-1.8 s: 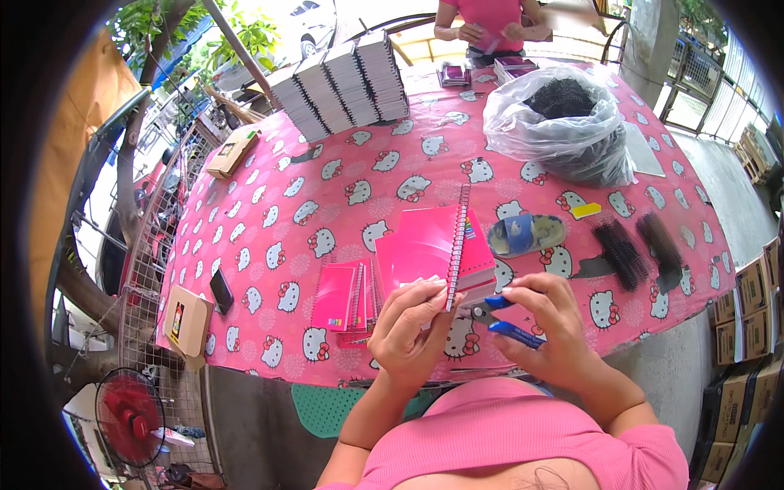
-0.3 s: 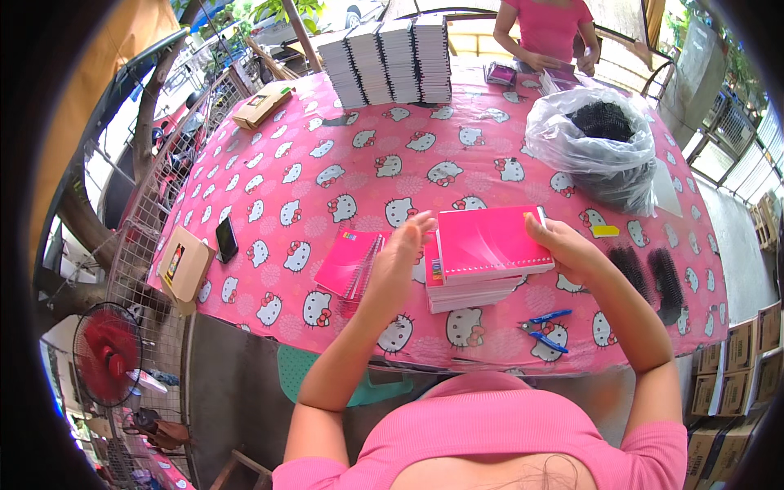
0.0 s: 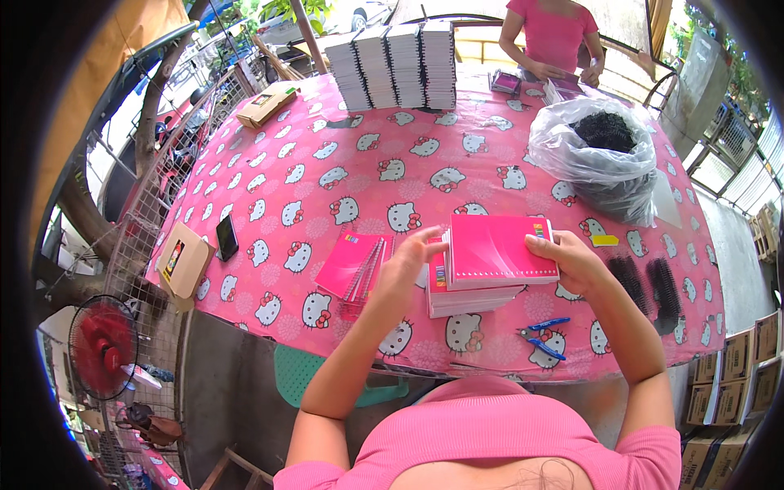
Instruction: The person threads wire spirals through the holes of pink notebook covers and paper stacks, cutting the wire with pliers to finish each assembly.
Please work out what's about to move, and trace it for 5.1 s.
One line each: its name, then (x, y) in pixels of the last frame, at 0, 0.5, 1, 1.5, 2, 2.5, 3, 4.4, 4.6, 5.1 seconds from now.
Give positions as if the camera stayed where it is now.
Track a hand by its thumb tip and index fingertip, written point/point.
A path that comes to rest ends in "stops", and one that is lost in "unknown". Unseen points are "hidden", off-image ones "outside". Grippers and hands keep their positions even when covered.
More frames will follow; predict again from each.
stack of unbound pink notebooks: (501, 250) (514, 237) (494, 226) (491, 249) (485, 261) stops
pink notebook with punched holes: hidden hidden hidden hidden hidden (467, 236) (471, 232) (466, 235) (463, 197) (478, 216)
black wire spiral: hidden hidden hidden hidden (622, 269) (570, 240) (436, 269) (447, 253) (457, 221) (554, 196)
left hand: (421, 240)/(440, 232) (445, 253)/(437, 223) (500, 208)/(493, 192) (481, 253)/(484, 234) (480, 213)/(472, 210) (464, 177)/(464, 173) (373, 213)/(385, 205) (426, 271)/(403, 247) (408, 252)/(396, 230) (431, 221)/(422, 170)
right hand: (528, 233)/(519, 244) (556, 228)/(540, 231) (523, 289)/(514, 236) (597, 271)/(601, 268) (618, 254)/(623, 248) (553, 248)/(559, 227) (446, 279)/(418, 268) (445, 268)/(421, 249) (461, 240)/(443, 210) (520, 219)/(529, 197)

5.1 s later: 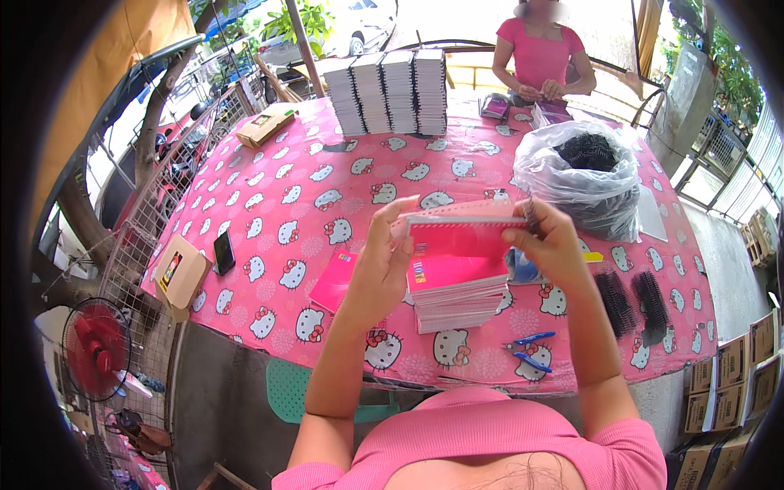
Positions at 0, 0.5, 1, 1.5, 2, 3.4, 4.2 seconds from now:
pink notebook with punched holes: (463, 235) (451, 245) (453, 242) (454, 243) (452, 246) (486, 246) (473, 244)
black wire spiral: (532, 214) (494, 232) (537, 233) (531, 228) (526, 233) (550, 243) (495, 221)
worn blue slipper: (524, 266) (524, 266) (524, 266) (524, 266) (524, 266) (590, 169) (501, 187)
left hand: (418, 237)/(410, 192) (431, 251)/(424, 208) (470, 232)/(468, 223) (468, 229)/(469, 219) (467, 238)/(463, 222) (501, 241)/(482, 206) (436, 233)/(427, 210)
right hand: (500, 236)/(509, 217) (486, 250)/(481, 213) (528, 235)/(524, 220) (515, 238)/(509, 222) (508, 238)/(507, 221) (555, 217)/(538, 187) (520, 208)/(518, 188)

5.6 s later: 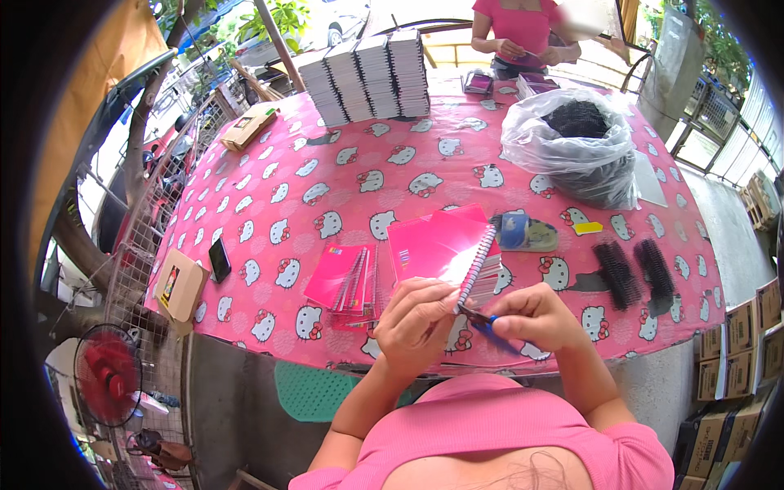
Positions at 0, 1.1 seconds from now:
blue-handled cutting pliers: (488, 326) (524, 332)
pink notebook with punched holes: (441, 251) (342, 269)
black wire spiral: (475, 266) (363, 269)
left hand: (456, 298)/(456, 296) (330, 283)/(316, 283)
right hand: (493, 330)/(481, 319) (484, 197)/(493, 191)

